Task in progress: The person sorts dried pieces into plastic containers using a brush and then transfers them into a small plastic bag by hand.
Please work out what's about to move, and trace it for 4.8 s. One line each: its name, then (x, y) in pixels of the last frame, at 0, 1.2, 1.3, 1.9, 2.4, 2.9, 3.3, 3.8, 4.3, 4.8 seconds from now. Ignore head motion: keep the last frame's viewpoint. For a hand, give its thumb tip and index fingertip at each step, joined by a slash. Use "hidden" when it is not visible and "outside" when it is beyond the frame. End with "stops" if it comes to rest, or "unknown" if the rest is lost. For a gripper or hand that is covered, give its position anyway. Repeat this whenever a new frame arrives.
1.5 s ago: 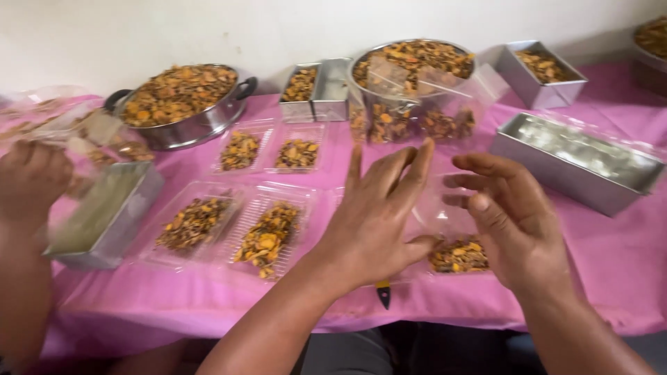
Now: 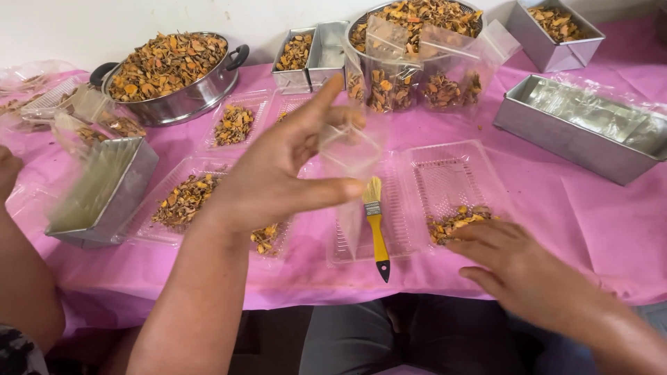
small clear zip bag: (352, 167) (393, 193) (398, 196) (389, 190) hidden hidden hidden hidden (426, 165) (404, 136)
handful of dried orange pieces: hidden hidden hidden hidden hidden hidden (438, 204) (435, 175) (451, 158) (427, 92)
left hand: (358, 190)/(335, 74) (401, 262)/(344, 102) (405, 260)/(344, 106) (412, 243)/(374, 110) (373, 204)/(397, 132) (375, 207)/(403, 137) (376, 206)/(402, 139) (396, 206)/(419, 132) (424, 205)/(426, 116) (436, 171)/(377, 75)
right hand: (465, 274)/(447, 247) (387, 282)/(432, 159) (386, 269)/(431, 161) (465, 216)/(450, 176) (440, 226)/(420, 209) (429, 212)/(417, 203) (433, 211)/(417, 200) (429, 185)/(420, 168) (449, 173)/(435, 124) (433, 116)/(422, 106)

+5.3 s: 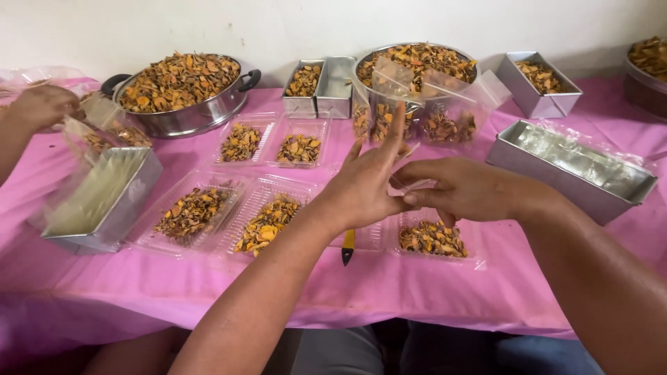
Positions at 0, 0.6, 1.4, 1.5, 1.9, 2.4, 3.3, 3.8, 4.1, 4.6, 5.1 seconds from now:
small clear zip bag: (401, 172) (406, 187) (411, 204) (417, 204) (429, 201) (427, 196) (420, 211) (391, 194) (390, 215) (405, 211) (420, 207)
handful of dried orange pieces: hidden (415, 246) (436, 194) (436, 192) (431, 197) (425, 195) hidden hidden hidden hidden hidden
handful of dried orange pieces: hidden hidden hidden hidden hidden hidden hidden hidden hidden (433, 233) (431, 193)
left hand: (413, 212)/(401, 106) (365, 219)/(397, 159) (393, 233)/(407, 155) (401, 229)/(417, 154) (401, 217)/(433, 148) (432, 228)/(422, 131) (431, 227)/(427, 112) (419, 206)/(390, 100) (377, 225)/(398, 150) (380, 223)/(403, 155) (395, 224)/(419, 158)
right hand: (409, 197)/(390, 186) (419, 254)/(402, 243) (434, 199)/(433, 181) (434, 195)/(437, 176) (429, 207)/(433, 186) (435, 183)/(426, 161) (429, 221)/(435, 237) (457, 170)/(440, 138) (450, 255)/(421, 232) (432, 240)/(417, 230) (424, 210)/(415, 194)

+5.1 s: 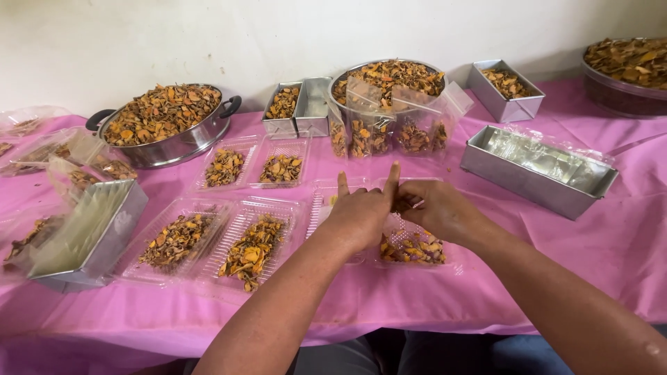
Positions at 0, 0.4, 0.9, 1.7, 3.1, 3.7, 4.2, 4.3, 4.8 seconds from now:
small clear zip bag: (394, 217) (390, 210) (369, 181) (373, 208) (385, 204) (379, 205) (384, 201) (382, 192) (375, 171)
left hand: (371, 235)/(389, 169) (391, 236)/(387, 151) (390, 198)/(333, 125) (360, 228)/(377, 156) (407, 236)/(380, 164) (402, 232)/(392, 174) (405, 227)/(396, 162) (404, 223)/(395, 151) (391, 194)/(360, 115)
right hand: (399, 219)/(390, 204) (397, 207)/(389, 195) (420, 144)/(406, 133) (393, 261)/(379, 255) (395, 186)/(387, 181) (424, 191)/(399, 188) (424, 195)/(401, 177) (424, 190)/(399, 168) (391, 247)/(387, 243)

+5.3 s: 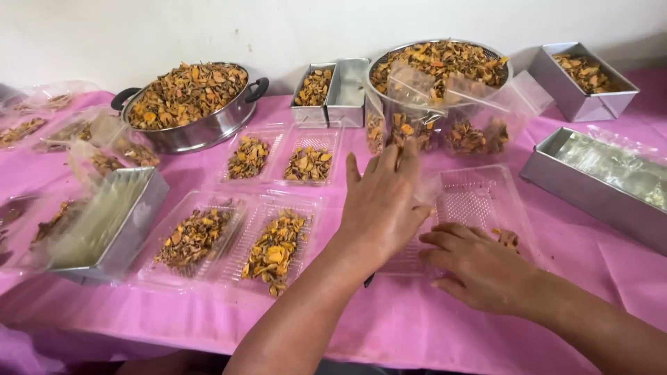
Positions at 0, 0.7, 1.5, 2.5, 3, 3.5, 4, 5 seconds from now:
small clear zip bag: (425, 190) hidden hidden (332, 272) (352, 242) (347, 236) (422, 222) (403, 175)
yellow-handled brush: (369, 279) (369, 279) (372, 237) (317, 200) stops
left hand: (431, 209)/(410, 138) (261, 237)/(249, 202) outside (210, 239)/(211, 228) (404, 257)/(414, 210) (396, 256)/(406, 198) (403, 245)/(405, 174) (429, 195)/(354, 111)
right hand: (432, 284)/(420, 260) (446, 278)/(421, 269) (385, 287)/(371, 278) (428, 214)/(410, 199) (453, 303)/(430, 281) (499, 312)/(472, 299) (449, 277)/(427, 263) (454, 293)/(432, 298)

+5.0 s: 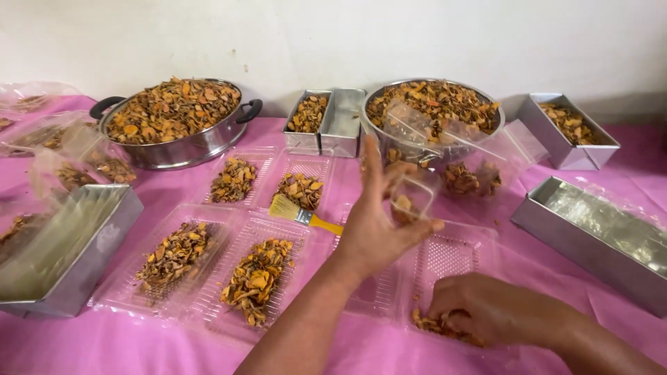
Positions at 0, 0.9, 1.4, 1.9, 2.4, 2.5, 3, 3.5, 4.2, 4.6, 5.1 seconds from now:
small clear zip bag: (412, 200) (455, 236) (442, 229) (457, 237) (451, 216) (452, 223) (451, 234) (422, 212) (426, 217) (431, 221) (433, 220)
left hand: (438, 221)/(365, 134) (473, 274)/(432, 173) (476, 262)/(421, 165) (471, 271)/(452, 191) (466, 264)/(443, 186) (463, 266)/(444, 195) (448, 264)/(440, 195) (420, 244)/(404, 179) (413, 244)/(408, 187) (414, 243)/(412, 189) (417, 248)/(414, 186)
right hand: (453, 322)/(431, 327) (466, 234)/(466, 225) (465, 259)/(458, 229) (452, 276)/(437, 263) (467, 246)/(446, 239) (466, 245)/(441, 246) (456, 260)/(441, 235) (438, 316)/(423, 303) (432, 323)/(416, 294) (428, 324)/(411, 304) (429, 319)/(429, 325)

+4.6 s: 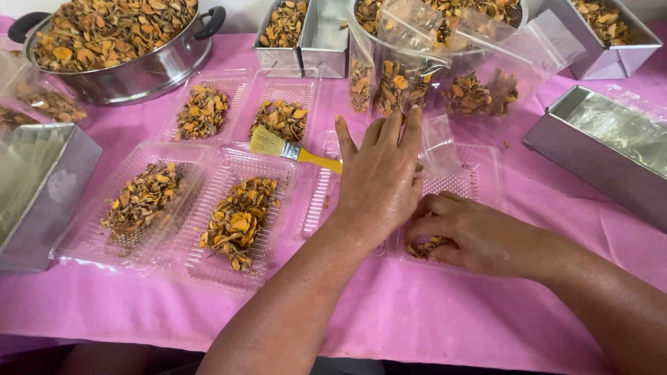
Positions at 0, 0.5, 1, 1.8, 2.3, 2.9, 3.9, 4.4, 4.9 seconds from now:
small clear zip bag: (437, 148) (440, 148) (438, 145) (439, 144) (448, 140) (445, 133) (445, 143) (434, 146) (439, 124)
handful of dried orange pieces: hidden hidden (455, 245) (466, 225) (470, 117) (462, 92) hidden hidden hidden
left hand: (416, 175)/(415, 109) (419, 180)/(419, 105) (415, 178)/(423, 107) (428, 175)/(419, 98) (442, 182)/(433, 100) (449, 168)/(433, 98) (460, 167)/(438, 89) (461, 165)/(411, 75) (467, 156)/(410, 83)
right hand: (429, 260)/(410, 241) (431, 257)/(430, 263) (469, 247)/(452, 251) (464, 231)/(452, 230) (459, 135)/(462, 103) (489, 102)/(471, 88) (449, 171)/(422, 152) (447, 164)/(439, 163) (458, 146)/(453, 160)

